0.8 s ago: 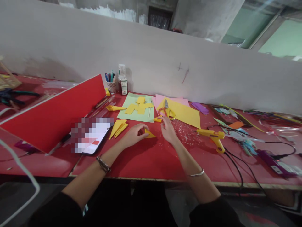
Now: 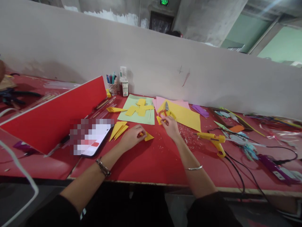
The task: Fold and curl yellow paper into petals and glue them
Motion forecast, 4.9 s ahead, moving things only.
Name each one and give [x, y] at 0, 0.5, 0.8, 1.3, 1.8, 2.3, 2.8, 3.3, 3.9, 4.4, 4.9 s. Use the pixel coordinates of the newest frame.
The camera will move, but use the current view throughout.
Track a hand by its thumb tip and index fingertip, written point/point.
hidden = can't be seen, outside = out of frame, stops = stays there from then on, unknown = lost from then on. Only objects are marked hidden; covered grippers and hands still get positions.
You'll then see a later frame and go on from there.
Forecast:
folded yellow paper petal: [148, 137] [148, 137] [149, 137] [148, 137] [147, 130] [145, 129] [149, 127] [146, 129] [145, 130] [138, 119] [140, 123]
folded yellow paper petal: [159, 120] [157, 132] [155, 133] [154, 134] [154, 132] [153, 133] [155, 127] [156, 123] [152, 127] stops
left hand: [146, 135]/[145, 137] [145, 134]/[144, 137] [145, 135]/[145, 138] [143, 135]/[142, 138] [142, 133]/[145, 128] [146, 133]/[146, 122] [145, 128]/[144, 130] [143, 127]/[143, 128] [143, 125]/[143, 127] [138, 117]/[135, 119] [139, 119]/[136, 116]
right hand: [161, 121]/[159, 122] [156, 128]/[153, 128] [155, 129]/[152, 129] [155, 130]/[151, 131] [155, 130]/[151, 132] [156, 134]/[153, 132] [160, 128]/[159, 128] [160, 126]/[159, 126] [158, 121]/[154, 123] [150, 116]/[148, 117] [150, 110]/[148, 108]

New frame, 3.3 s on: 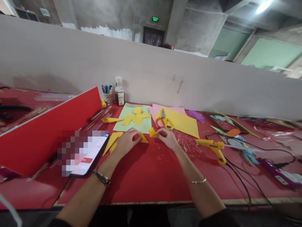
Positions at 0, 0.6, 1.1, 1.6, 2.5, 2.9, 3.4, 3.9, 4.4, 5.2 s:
folded yellow paper petal: [143, 139] [143, 141] [135, 130] [137, 134] [141, 139] [143, 140] [143, 139] [142, 139] [145, 139] [143, 136]
thin wooden stick: [147, 123] [147, 123] hidden hidden [160, 141] [159, 143] [159, 144] [161, 145] [161, 145] [165, 141]
left hand: [140, 137]/[140, 138] [140, 135]/[140, 138] [134, 128]/[132, 129] [136, 129]/[132, 126] [143, 135]/[142, 133] [145, 137]/[144, 135] [148, 145]/[144, 146] [147, 142]/[143, 146] [150, 140]/[146, 149] [146, 137]/[145, 144]
right hand: [158, 135]/[157, 135] [155, 130]/[151, 132] [147, 124]/[145, 125] [147, 119]/[145, 117] [143, 145]/[145, 139] [144, 146]/[147, 144] [146, 147]/[147, 146] [146, 146]/[147, 145] [148, 145]/[149, 151] [149, 141]/[149, 142]

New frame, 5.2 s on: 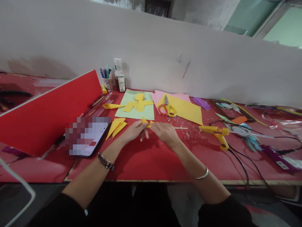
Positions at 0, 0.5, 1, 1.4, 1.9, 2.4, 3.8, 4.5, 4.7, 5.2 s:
folded yellow paper petal: [145, 122] [146, 125] [146, 123] [150, 121] [152, 123] [149, 123] [150, 120] [153, 127] [152, 131] [150, 126]
thin wooden stick: [168, 127] [162, 128] [164, 128] [171, 127] [170, 128] [169, 130] [160, 131] [162, 139] [161, 142] [158, 138]
left hand: [148, 123]/[147, 130] [123, 130]/[117, 117] [142, 121]/[143, 128] [153, 120]/[153, 128] [153, 123]/[148, 133] [150, 118]/[147, 130] [151, 120]/[148, 125] [154, 122]/[152, 129] [153, 125]/[149, 133] [152, 119]/[150, 126]
right hand: [151, 127]/[152, 128] [151, 128]/[152, 131] [152, 126]/[151, 128] [156, 125]/[155, 125] [154, 130]/[155, 138] [153, 127]/[153, 130] [151, 125]/[150, 130] [153, 128]/[154, 138] [150, 130]/[155, 141] [151, 126]/[147, 135]

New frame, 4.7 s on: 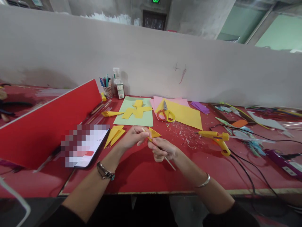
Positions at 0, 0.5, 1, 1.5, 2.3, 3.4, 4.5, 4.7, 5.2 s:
folded yellow paper petal: [150, 139] [148, 134] [131, 117] [125, 123] [135, 143] stops
folded yellow paper petal: [155, 133] [155, 133] [155, 133] [155, 133] [146, 130] [136, 123] [143, 127] stops
thin wooden stick: [159, 149] [156, 146] [167, 136] [160, 131] [153, 135] [159, 132] stops
left hand: [151, 133]/[147, 141] [150, 127]/[147, 134] [130, 113]/[132, 115] [131, 119]/[126, 114] [149, 137]/[149, 138] [134, 122]/[135, 126] [141, 126]/[139, 131] [142, 129]/[140, 132] [139, 127]/[138, 131]
right hand: [148, 138]/[153, 149] [149, 133]/[145, 143] [159, 131]/[157, 133] [154, 134]/[153, 131] [149, 137]/[150, 140] [155, 133]/[150, 131] [152, 132]/[150, 132] [152, 133]/[152, 130] [152, 132]/[150, 129]

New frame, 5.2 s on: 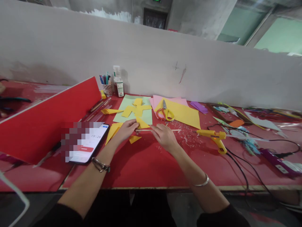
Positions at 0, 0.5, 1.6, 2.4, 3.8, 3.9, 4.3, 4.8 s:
folded yellow paper petal: [143, 124] [144, 127] [144, 129] [147, 130] [144, 126] stops
thin wooden stick: [159, 130] [161, 130] [163, 136] [159, 137] [164, 137] [164, 136] [161, 138] [161, 137]
left hand: [139, 125]/[138, 129] [142, 127]/[139, 132] [145, 131]/[144, 135] [150, 133]/[148, 137] [145, 122]/[143, 130] [146, 123]/[143, 131] [144, 124]/[141, 131] [97, 122]/[101, 125]
right hand: [151, 130]/[149, 127] [153, 130]/[151, 128] [148, 135]/[150, 137] [150, 134]/[151, 142] [152, 131]/[150, 133] [152, 131]/[151, 135] stops

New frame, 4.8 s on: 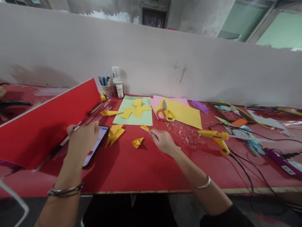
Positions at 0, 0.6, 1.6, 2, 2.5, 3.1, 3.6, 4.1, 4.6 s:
folded yellow paper petal: [145, 128] [143, 133] [147, 136] [143, 131] [144, 141] [143, 137] [139, 141] [135, 133] [132, 140]
thin wooden stick: [162, 138] [162, 133] [160, 139] [169, 139] [159, 151] [160, 160] [160, 170] [155, 169] [150, 169]
left hand: [97, 124]/[101, 127] [149, 137]/[149, 140] [149, 138]/[145, 145] [147, 129]/[148, 145] [145, 134]/[138, 147] [143, 128]/[138, 144] [141, 127]/[140, 142] [133, 120]/[133, 136] [130, 121]/[130, 140]
right hand: [151, 134]/[151, 138] [151, 134]/[151, 137] [150, 140]/[154, 149] [152, 137]/[152, 140] [146, 142]/[152, 152] [147, 140]/[149, 145] [141, 141]/[143, 156] [136, 139]/[137, 147] [132, 139]/[137, 157]

